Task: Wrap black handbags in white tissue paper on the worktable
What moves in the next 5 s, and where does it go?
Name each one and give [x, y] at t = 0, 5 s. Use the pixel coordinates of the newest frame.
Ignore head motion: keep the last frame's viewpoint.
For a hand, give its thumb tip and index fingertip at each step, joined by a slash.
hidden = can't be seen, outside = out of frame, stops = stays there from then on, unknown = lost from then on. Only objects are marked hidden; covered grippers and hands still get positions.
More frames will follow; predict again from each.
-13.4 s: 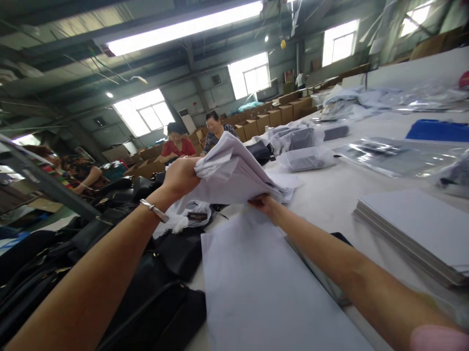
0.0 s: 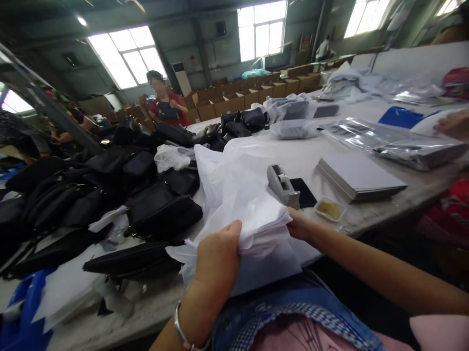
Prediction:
bundle of white tissue paper: [236, 200] [248, 202]
left hand: [230, 242]/[241, 233] [240, 155]/[240, 159]

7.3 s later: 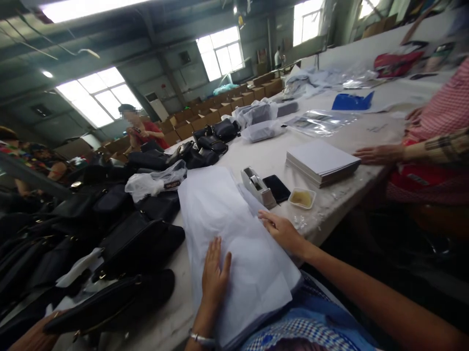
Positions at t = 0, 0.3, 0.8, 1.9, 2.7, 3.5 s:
bundle of white tissue paper: [231, 249] [231, 246] [226, 247] [227, 249] [236, 252] [223, 213]
left hand: [229, 254]/[221, 238] [220, 244]/[215, 234] [217, 226]/[215, 219] [213, 226]/[212, 219] [230, 232]/[224, 221] [234, 248]/[224, 230]
right hand: [263, 221]/[257, 213] [257, 228]/[256, 218] [265, 224]/[254, 224] [271, 243]/[267, 235] [284, 264]/[287, 274] [275, 297]/[253, 271]

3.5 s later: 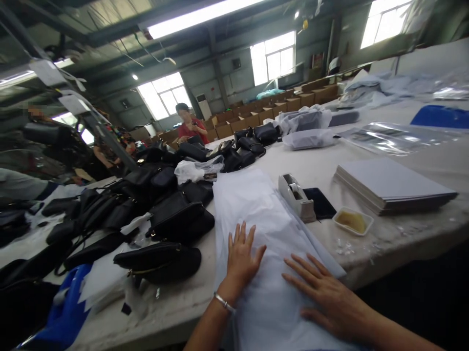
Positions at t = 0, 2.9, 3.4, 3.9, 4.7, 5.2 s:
black handbag with gold zipper: [160, 262] [160, 262] [160, 262] [161, 261] [218, 259] [241, 202]
left hand: [264, 249]/[256, 229] [237, 189]/[237, 180] outside [21, 292]/[55, 277] [182, 286]/[168, 257] [193, 232]/[202, 204]

